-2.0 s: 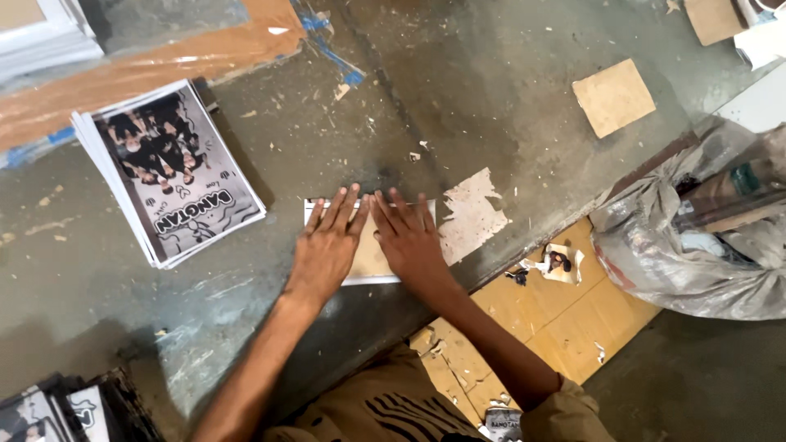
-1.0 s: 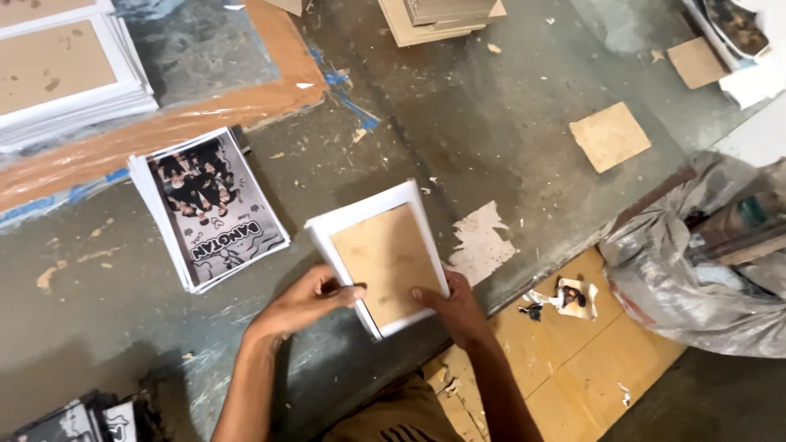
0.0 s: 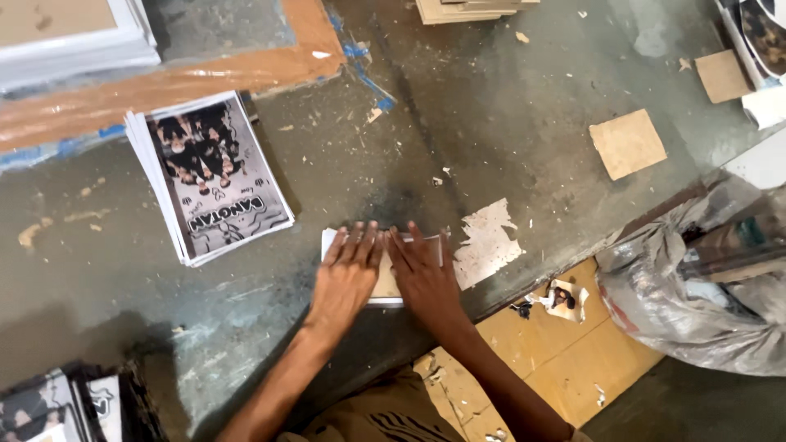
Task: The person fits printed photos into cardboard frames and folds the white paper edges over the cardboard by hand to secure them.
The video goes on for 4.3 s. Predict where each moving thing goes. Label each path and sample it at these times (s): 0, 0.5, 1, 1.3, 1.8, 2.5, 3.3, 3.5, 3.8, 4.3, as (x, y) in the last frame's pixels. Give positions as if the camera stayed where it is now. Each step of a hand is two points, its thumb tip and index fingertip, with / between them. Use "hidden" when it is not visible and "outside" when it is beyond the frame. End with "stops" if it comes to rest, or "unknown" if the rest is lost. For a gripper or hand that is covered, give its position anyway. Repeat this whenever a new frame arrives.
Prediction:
cardboard panel wrapped in BANGTAN photo print: (383, 266) (397, 259) (403, 262) (386, 267) (387, 286) (379, 283) (378, 295) (378, 303) (380, 308) (374, 302)
left hand: (368, 264)/(378, 233) (328, 272)/(329, 223) (390, 252)/(371, 203) (396, 236)/(380, 224) (365, 224)/(371, 239) (357, 213)/(360, 236) (347, 237)/(352, 225) (358, 253)/(356, 214) (358, 268)/(371, 241) (325, 148)/(343, 156)
right hand: (399, 270)/(394, 235) (393, 283)/(425, 233) (386, 282)/(456, 232) (390, 287)/(467, 241) (433, 251)/(425, 257) (424, 225)/(415, 236) (407, 245)/(411, 234) (407, 250)/(408, 243) (388, 281)/(398, 236) (381, 281)/(389, 241)

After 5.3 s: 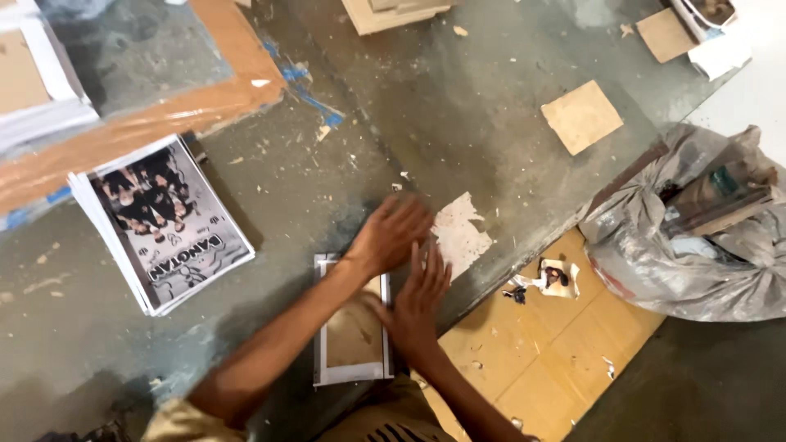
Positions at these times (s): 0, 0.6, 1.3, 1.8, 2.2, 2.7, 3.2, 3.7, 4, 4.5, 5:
cardboard panel wrapped in BANGTAN photo print: (352, 319) (351, 307) (327, 292) (321, 303) (330, 308) (338, 312) (331, 320) (331, 329) stops
left hand: (419, 238)/(421, 215) (374, 242)/(361, 251) (288, 295)/(289, 266) (266, 263)/(285, 266) (292, 276)/(294, 260) (304, 286)/(303, 274) (310, 290)/(310, 257) (302, 312)/(312, 270) (313, 287)/(315, 272) (367, 252)/(369, 208) (397, 260)/(404, 232)
right hand: (359, 301)/(420, 247) (367, 318)/(422, 275) (368, 228)/(342, 231) (359, 242)/(346, 255) (352, 255)/(351, 253) (358, 261)/(354, 250) (360, 274)/(359, 263) (333, 324)/(323, 266) (339, 317)/(333, 275) (338, 319)/(341, 294) (338, 315)/(399, 266)

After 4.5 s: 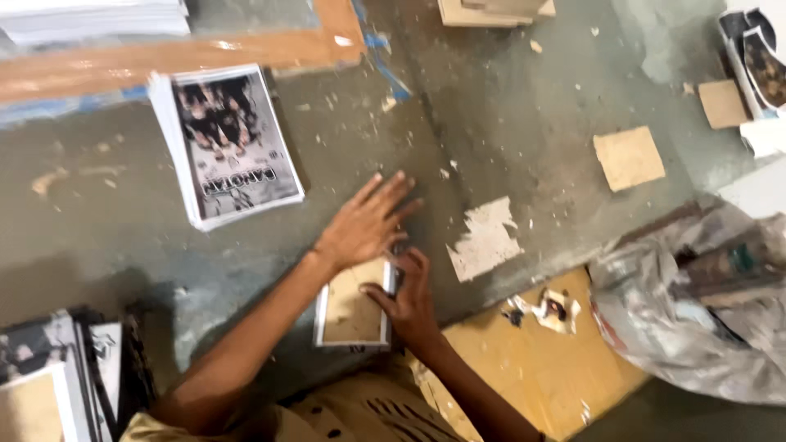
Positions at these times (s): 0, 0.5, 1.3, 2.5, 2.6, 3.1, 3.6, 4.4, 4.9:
cardboard panel wrapped in BANGTAN photo print: (355, 300) (352, 301) (315, 245) (39, 374) stops
cardboard panel wrapped in BANGTAN photo print: (231, 145) (231, 145) (231, 145) (231, 145) (231, 145) (231, 145) (219, 153) (345, 218) (388, 302)
left hand: (407, 237)/(419, 195) (430, 253)/(442, 228) (249, 374)/(254, 324) (285, 203)/(280, 184) (277, 200)/(271, 183) (136, 222)/(119, 205) (111, 239)/(113, 224) (297, 242)/(267, 125) (369, 298)/(397, 269)
right hand: (364, 294)/(375, 270) (365, 291)/(437, 256) (355, 301)/(410, 259) (625, 214)/(706, 140) (575, 208)/(624, 141) (189, 214)/(205, 180) (171, 187)/(183, 187) (377, 221)/(384, 211) (439, 283)/(433, 263)

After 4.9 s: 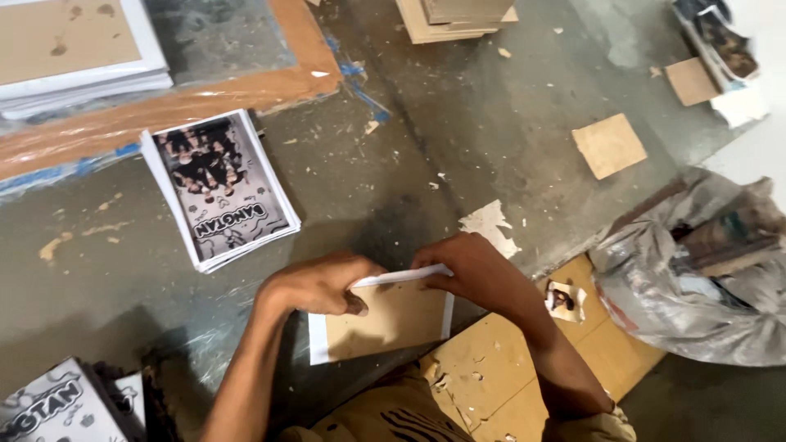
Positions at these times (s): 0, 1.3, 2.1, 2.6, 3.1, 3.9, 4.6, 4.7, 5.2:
cardboard panel wrapped in BANGTAN photo print: (381, 313) (382, 292) (398, 314) (393, 293) (388, 283) (393, 303) (370, 300) (370, 301) (370, 320)
left hand: (362, 310)/(385, 280) (361, 269)/(341, 238) (388, 304)/(407, 245) (371, 282)/(388, 254) (295, 291)/(295, 281) (376, 285)/(373, 285) (338, 240)/(340, 256) (342, 241)/(340, 255) (343, 265)/(348, 252)
right hand: (425, 286)/(417, 268) (368, 316)/(414, 246) (409, 307)/(414, 297) (427, 281)/(417, 258) (422, 291)/(458, 254) (436, 265)/(426, 264) (411, 242)/(402, 250) (409, 244)/(400, 251) (397, 265)/(398, 258)

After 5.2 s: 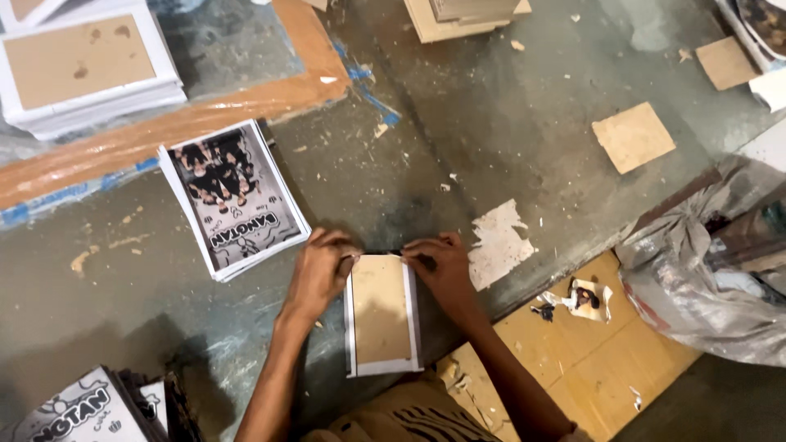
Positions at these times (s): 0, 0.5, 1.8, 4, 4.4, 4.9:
cardboard panel wrapped in BANGTAN photo print: (382, 313) (377, 302) (373, 300) hidden (359, 238) (393, 270)
left hand: (355, 259)/(360, 246) (365, 271)/(371, 254) (402, 212)/(390, 214) (316, 214)/(317, 208) (337, 235)/(338, 220) (354, 223)/(374, 236)
right hand: (409, 259)/(411, 252) (379, 289)/(385, 244) (369, 324)/(434, 254) (377, 186)/(380, 168) (402, 216)/(393, 204) (434, 224)/(415, 233)

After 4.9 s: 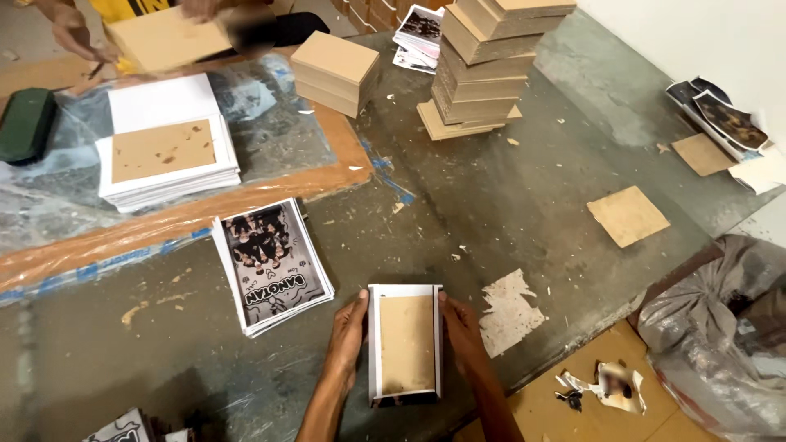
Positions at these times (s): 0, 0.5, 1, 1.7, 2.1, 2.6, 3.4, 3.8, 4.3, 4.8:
cardboard panel wrapped in BANGTAN photo print: (405, 343) (406, 351) (406, 351) (409, 375) (407, 374) (405, 371) (402, 375) (401, 375) (396, 390) outside
left hand: (367, 294)/(386, 308) (372, 291)/(387, 309) (377, 298)/(387, 306) (374, 335)/(381, 317) (386, 357)/(385, 326) (384, 239)/(375, 217) (440, 278)/(441, 246) (419, 277)/(407, 255) (398, 326)/(373, 330) outside
right hand: (443, 296)/(426, 306) (440, 293)/(434, 311) (432, 298)/(430, 313) (420, 325)/(419, 321) (406, 363)/(408, 310) (409, 359)/(410, 317) (406, 362)/(452, 298) (404, 362)/(453, 299) outside/(425, 355) (376, 387)/(399, 336)

